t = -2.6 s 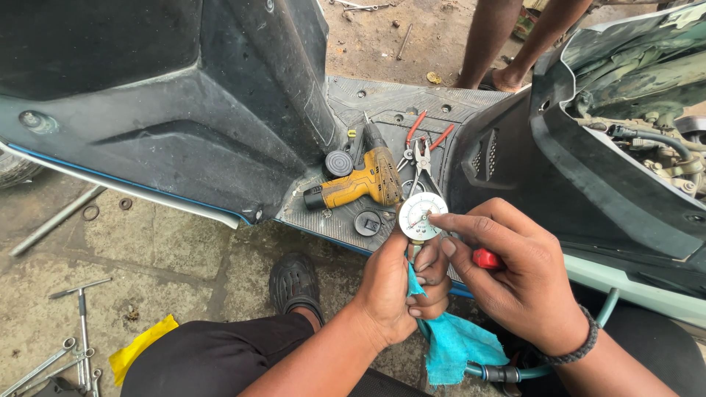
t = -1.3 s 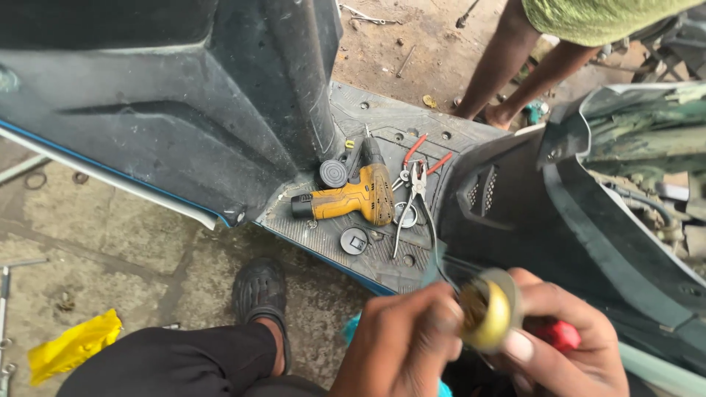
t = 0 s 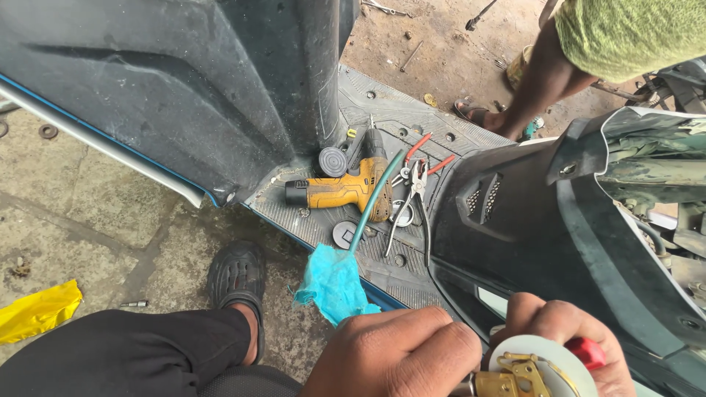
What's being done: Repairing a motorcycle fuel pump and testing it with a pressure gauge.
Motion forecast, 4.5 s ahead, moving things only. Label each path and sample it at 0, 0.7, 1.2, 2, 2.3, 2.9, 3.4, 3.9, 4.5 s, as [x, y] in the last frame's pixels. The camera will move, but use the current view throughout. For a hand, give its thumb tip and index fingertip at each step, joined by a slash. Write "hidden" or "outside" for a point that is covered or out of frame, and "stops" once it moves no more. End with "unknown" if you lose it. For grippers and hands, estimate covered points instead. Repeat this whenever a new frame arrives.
pressure gauge with teal hose and cloth: [538, 373] [536, 372] [529, 364] [515, 343] [488, 322] [465, 302] [259, 365] [251, 376] [244, 378]
red-handled screwdriver: [585, 354] [583, 351] [582, 342] [564, 321] [638, 320] [515, 371] [370, 373] outside outside
left hand: [472, 378]/[444, 364] [474, 379]/[442, 364] outside/[468, 345] outside/[482, 325] [504, 372]/[448, 313] [476, 348]/[427, 312] outside/[218, 369] outside/[215, 380] outside/[205, 389]
right hand: [601, 386]/[541, 355] [593, 378]/[542, 351] [582, 380]/[546, 355] [563, 357]/[532, 319] [598, 316]/[558, 304] [547, 358]/[531, 346] [473, 354]/[464, 337] outside/[351, 381] outside/[322, 389]

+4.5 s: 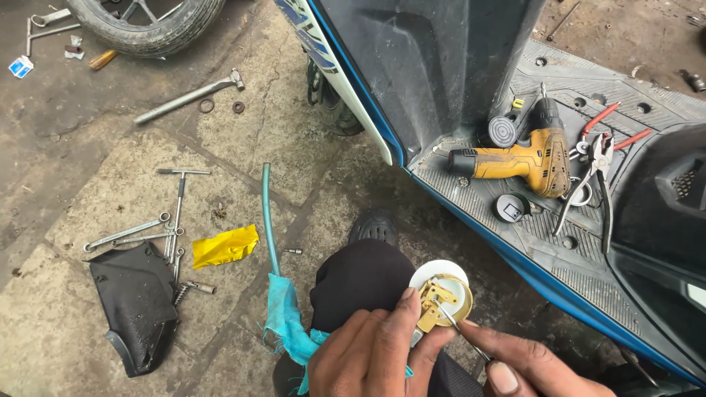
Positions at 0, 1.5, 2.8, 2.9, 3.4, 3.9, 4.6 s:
pressure gauge with teal hose and cloth: [440, 294] [523, 307] [632, 195] [625, 194] [605, 190] [609, 186] [530, 217]
red-handled screwdriver: [481, 352] [638, 354] outside outside outside outside outside
left hand: [444, 335]/[409, 297] [506, 344]/[459, 302] [581, 195]/[603, 208] [573, 195]/[600, 199] [544, 187]/[572, 221] [554, 181]/[622, 210] [529, 218]/[569, 253]
right hand: [491, 363]/[480, 331] [638, 365]/[628, 337] outside outside outside outside [650, 274]/[658, 273]

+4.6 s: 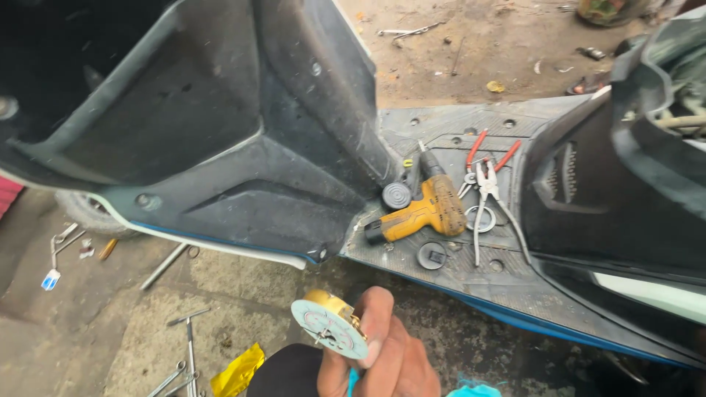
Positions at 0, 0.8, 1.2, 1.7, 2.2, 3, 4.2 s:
pressure gauge with teal hose and cloth: [330, 326] [419, 299] [421, 296] [416, 292] [416, 286] [401, 267] [402, 266]
red-handled screwdriver: [582, 300] [509, 317] [483, 332] [451, 351] [439, 339] [517, 285] [500, 315]
left hand: [330, 327]/[370, 342] [393, 300]/[433, 336] [401, 296]/[429, 352] [409, 299]/[447, 303] [406, 293]/[442, 310] [366, 276]/[410, 319] [365, 276]/[410, 319]
right hand: [486, 316]/[499, 309] [455, 326]/[436, 274] [453, 325]/[437, 293] [440, 322]/[440, 298] [440, 316]/[444, 297] [465, 291]/[449, 270] [450, 328]/[431, 287]

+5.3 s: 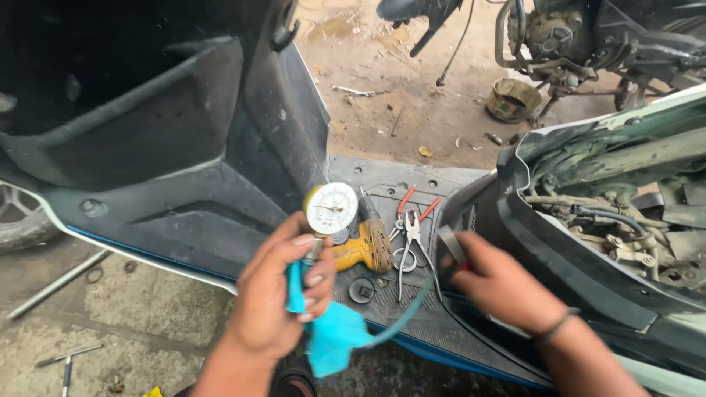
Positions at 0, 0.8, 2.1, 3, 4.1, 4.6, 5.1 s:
pressure gauge with teal hose and cloth: [331, 208] [304, 214] [431, 290] [445, 301] [416, 268] [406, 265] [402, 255]
red-handled screwdriver: [459, 258] [432, 303] [423, 280] stops
left hand: [303, 240]/[325, 238] [285, 246]/[299, 250] [409, 323]/[392, 301] [408, 332]/[396, 311] [413, 309]/[384, 297] [401, 316]/[385, 302] [402, 295]/[374, 270]
right hand: [453, 279]/[440, 246] [418, 272]/[430, 256] [479, 315]/[453, 239] [476, 333]/[465, 262] [432, 294]/[435, 247] [421, 288]/[415, 246] [415, 280]/[418, 241]

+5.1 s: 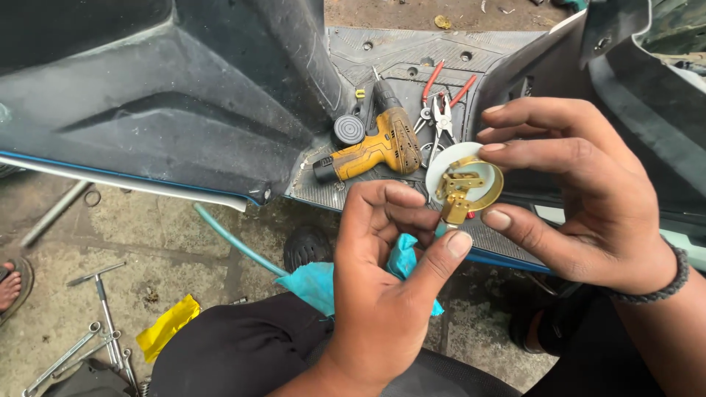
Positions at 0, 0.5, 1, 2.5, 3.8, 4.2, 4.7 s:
pressure gauge with teal hose and cloth: [464, 181] [471, 180] [475, 179] [511, 273] [496, 288] stops
left hand: [465, 239]/[419, 205] [468, 244]/[434, 202] [467, 244]/[436, 203] [453, 299]/[454, 270] [431, 295]/[432, 298] [429, 296]/[437, 294] [428, 302]/[440, 291]
right hand: [484, 216]/[494, 157] [495, 215]/[505, 156] [499, 216]/[510, 155] [555, 283]/[589, 246] [560, 282]/[582, 258] [559, 286]/[578, 258] [557, 284]/[581, 253]

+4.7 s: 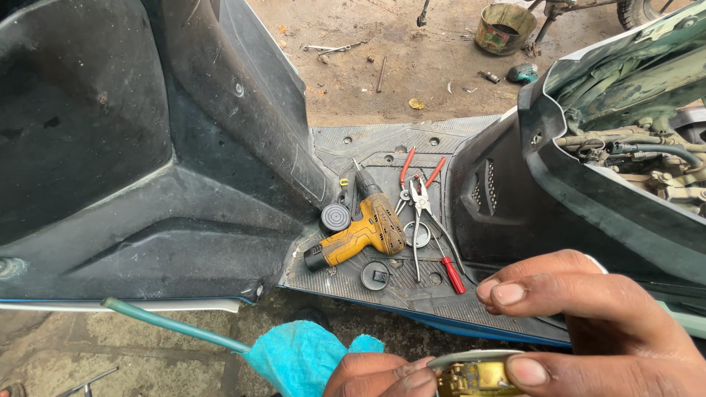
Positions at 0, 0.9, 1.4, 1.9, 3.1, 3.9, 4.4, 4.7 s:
pressure gauge with teal hose and cloth: [478, 373] [481, 381] [469, 356] [396, 283] [348, 276] [211, 323] [227, 309] [239, 298]
silver combination pliers: [421, 210] [421, 210] [421, 210] [421, 210] [421, 210] [421, 210] [404, 252] [329, 348]
left hand: [420, 386]/[432, 372] [427, 388]/[432, 366] [432, 395]/[431, 366] [383, 338]/[376, 282] [315, 290]/[351, 297] outside/[219, 310] [266, 377]/[228, 308] [270, 353]/[234, 310]
right hand: [515, 385]/[522, 362] [513, 388]/[519, 370] [511, 392]/[528, 349] [549, 302]/[532, 233] [445, 287]/[434, 250] [425, 284]/[428, 257] [430, 276]/[439, 257] [369, 327]/[371, 287]

